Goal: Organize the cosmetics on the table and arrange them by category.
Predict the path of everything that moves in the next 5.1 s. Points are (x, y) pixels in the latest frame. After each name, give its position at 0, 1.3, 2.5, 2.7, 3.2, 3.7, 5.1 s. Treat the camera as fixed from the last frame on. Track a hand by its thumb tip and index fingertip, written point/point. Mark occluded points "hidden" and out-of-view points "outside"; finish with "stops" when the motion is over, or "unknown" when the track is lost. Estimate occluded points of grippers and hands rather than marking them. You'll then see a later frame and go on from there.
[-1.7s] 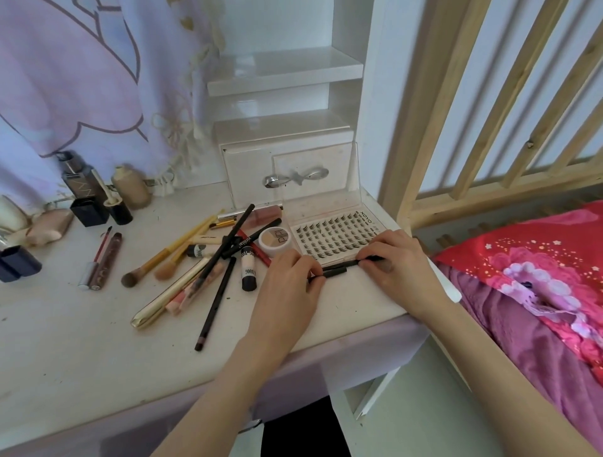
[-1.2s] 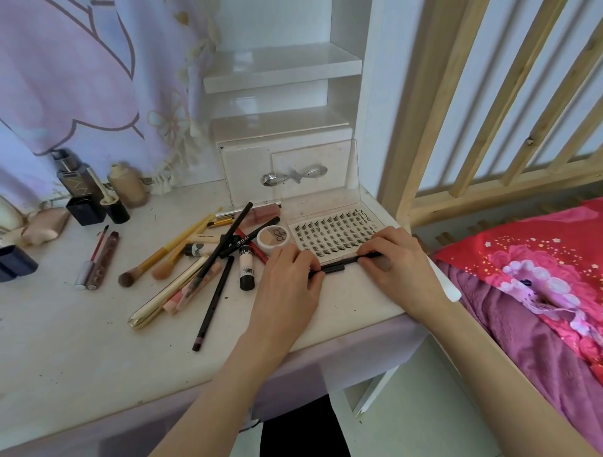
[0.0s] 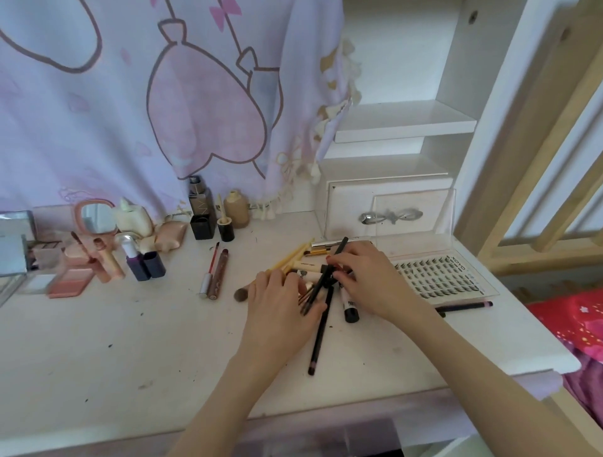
long black eyebrow pencil: (325, 274) (398, 266) (452, 320) (451, 320) (460, 318) (464, 319) (457, 321)
clear pencil cap: (303, 311) hidden (428, 333) (427, 330) (432, 331) (434, 333) hidden
left hand: (325, 293)/(304, 285) (344, 277)/(349, 273) (413, 330)/(413, 326) (408, 330)/(409, 325) (417, 330)/(413, 323) (416, 332)/(413, 319) (274, 307)/(275, 288)
right hand: (331, 265)/(323, 252) (371, 270)/(359, 266) (457, 322)/(450, 315) (459, 321)/(453, 314) (464, 320)/(464, 309) (466, 321)/(466, 304) (344, 292)/(355, 285)

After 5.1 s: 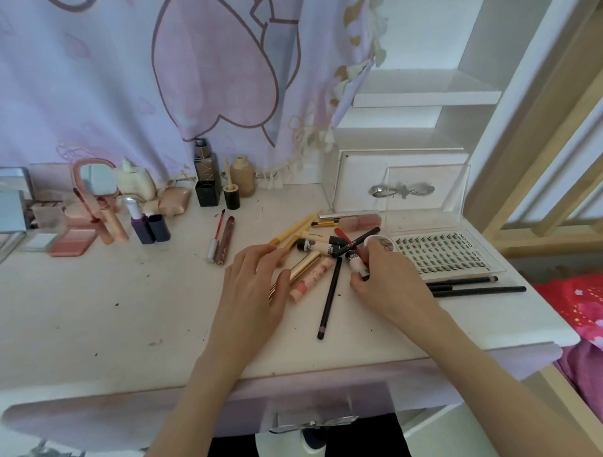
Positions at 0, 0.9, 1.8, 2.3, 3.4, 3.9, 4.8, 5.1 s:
white lip tint tube with black base: (361, 271) (280, 268) (274, 264) (240, 265) (183, 221) stops
black lip tint cap with applicator: (352, 258) (304, 263) (304, 251) (264, 248) (184, 204) (201, 174) (204, 217) (202, 226)
left hand: (284, 273)/(285, 255) (281, 271)/(284, 258) (290, 271)/(279, 258) (258, 268)/(248, 254) (183, 224)/(188, 224) (182, 216)/(186, 221) (183, 221)/(185, 222) (181, 225)/(183, 223)
right hand: (353, 262)/(365, 255) (305, 247)/(302, 275) (301, 253)/(291, 244) (254, 255)/(249, 243) (180, 212)/(167, 200) (205, 171)/(205, 165) (199, 219)/(199, 210) (196, 224)/(198, 217)

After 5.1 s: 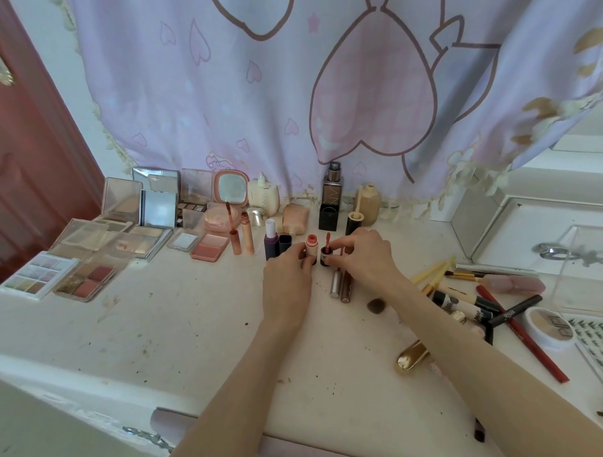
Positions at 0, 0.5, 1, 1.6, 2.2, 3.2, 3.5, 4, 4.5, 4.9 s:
beige concealer tube: (458, 294) (458, 294) (453, 284) (454, 278) (402, 287) (365, 309) (362, 314) (348, 305) (324, 311) (227, 278)
black concealer cap with applicator: (488, 305) (488, 305) hidden hidden (440, 291) (405, 302) (394, 302) (390, 298) (356, 299) (314, 254)
left hand: (308, 250)/(307, 247) (306, 259)/(304, 249) (333, 297)/(325, 268) (339, 297)/(342, 264) (390, 309)/(383, 258) (381, 323)/(369, 315) (385, 334)/(372, 307) (366, 310)/(362, 300) (340, 319)/(333, 302) (233, 286)/(233, 283)
right hand: (320, 250)/(320, 243) (351, 244)/(350, 231) (463, 283)/(459, 283) (465, 273)/(461, 269) (413, 263)/(407, 279) (396, 275)/(389, 296) (388, 288)/(382, 287) (387, 280)/(379, 277) (348, 300)/(337, 288) (314, 253)/(313, 244)

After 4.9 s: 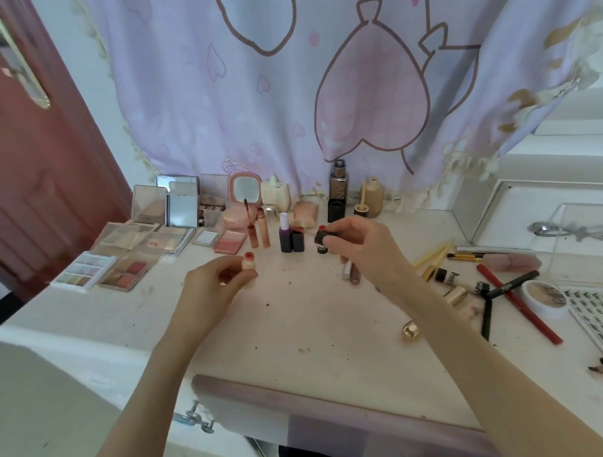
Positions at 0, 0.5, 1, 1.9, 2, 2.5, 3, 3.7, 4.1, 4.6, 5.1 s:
beige concealer tube: (249, 264) (232, 250) (244, 244) stops
black concealer cap with applicator: (324, 237) (264, 252) (259, 250) stops
white lip tint tube with black base: (470, 285) (470, 285) (470, 285) (470, 285) (469, 283) (460, 269) (449, 252) (342, 290) (336, 295) (355, 286) (347, 281)
black lip tint cap with applicator: (446, 277) (446, 277) (446, 277) (446, 277) (445, 277) (441, 274) (422, 242) (325, 287) (309, 294) (332, 285) (327, 281)
left hand: (254, 272)/(254, 268) (237, 255)/(240, 247) (240, 256)/(242, 246) (324, 284)/(321, 264) (333, 287)/(319, 259) (333, 289)/(317, 258) (336, 287)/(326, 258) (325, 282)/(328, 290) (293, 273)/(301, 293) (333, 287)/(330, 271) (317, 273)/(326, 280)
right hand: (325, 237)/(323, 230) (263, 257)/(259, 251) (261, 252)/(260, 250) (366, 257)/(358, 251) (404, 257)/(396, 253) (445, 271)/(452, 278) (423, 238)/(418, 237) (336, 268)/(347, 286) (318, 289)/(327, 291) (349, 262)/(353, 281) (342, 274)/(339, 272)

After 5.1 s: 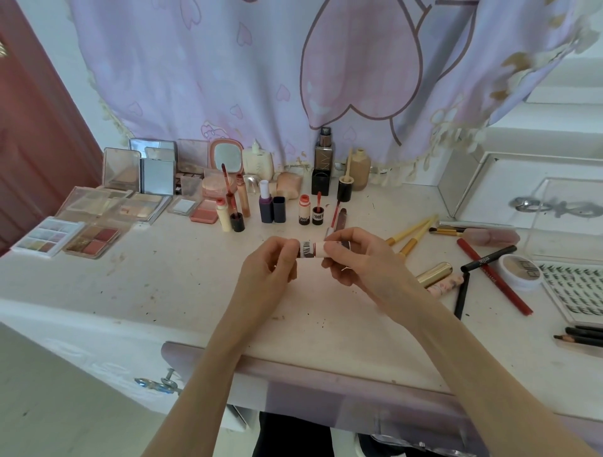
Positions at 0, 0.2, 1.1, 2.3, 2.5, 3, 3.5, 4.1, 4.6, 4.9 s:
white lip tint tube with black base: (325, 249) (325, 246) (308, 256) (289, 245) (263, 237) (256, 225) (262, 218) stops
black lip tint cap with applicator: (306, 250) (303, 244) (297, 225) (349, 206) (324, 226) (279, 226) stops
gold mascara tube: (437, 272) (437, 272) (437, 272) (437, 272) (437, 272) (437, 272) (437, 272) (437, 272) (437, 272) (416, 297)
left hand: (295, 241)/(304, 249) (305, 252)/(302, 230) (303, 249)/(304, 241) (294, 244)/(291, 239) (266, 231)/(263, 227) (256, 228)/(251, 221) (257, 223)/(259, 226) (266, 241)/(268, 232) (323, 280)/(325, 255) (323, 278)/(327, 251)
right hand: (321, 242)/(319, 241) (323, 238)/(319, 241) (308, 260)/(307, 247) (344, 202)/(342, 200) (325, 225)/(316, 223) (277, 226)/(281, 216) (280, 226)/(283, 219) (291, 227)/(295, 211) (387, 285)/(378, 271) (387, 292)/(373, 272)

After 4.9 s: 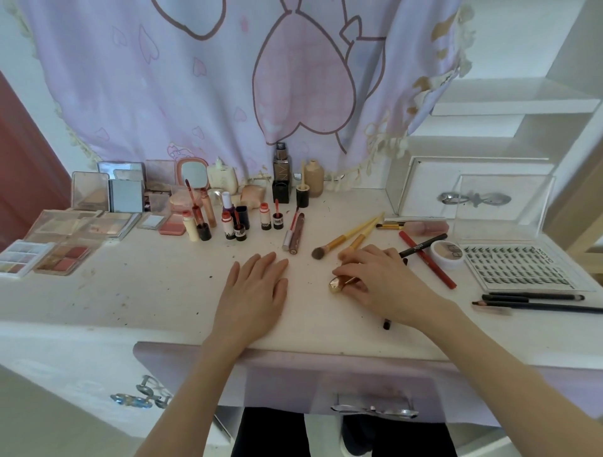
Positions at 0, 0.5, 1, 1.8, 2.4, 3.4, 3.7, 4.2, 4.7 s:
gold mascara tube: (352, 278) (371, 210) (317, 232) (321, 245) (316, 246) (291, 256) (280, 246) (253, 246) (258, 248)
gold mascara cap with wand: (337, 284) (357, 204) (351, 229) (280, 256) (275, 247) (255, 236) (250, 216) (283, 225) (314, 228)
left hand: (282, 273)/(285, 250) (279, 264)/(282, 245) (318, 235)/(309, 230) (273, 224)/(277, 250) (282, 259)/(279, 242) (261, 227)/(260, 244) (280, 252)/(283, 246) (269, 256)/(272, 246) (261, 252)/(265, 243)
right hand: (336, 280)/(326, 264) (353, 214)/(352, 203) (355, 204)/(348, 229) (329, 243)/(325, 243) (324, 244)/(322, 247) (295, 272)/(286, 260) (283, 260)/(279, 248) (274, 211)/(276, 223) (314, 213)/(314, 226)

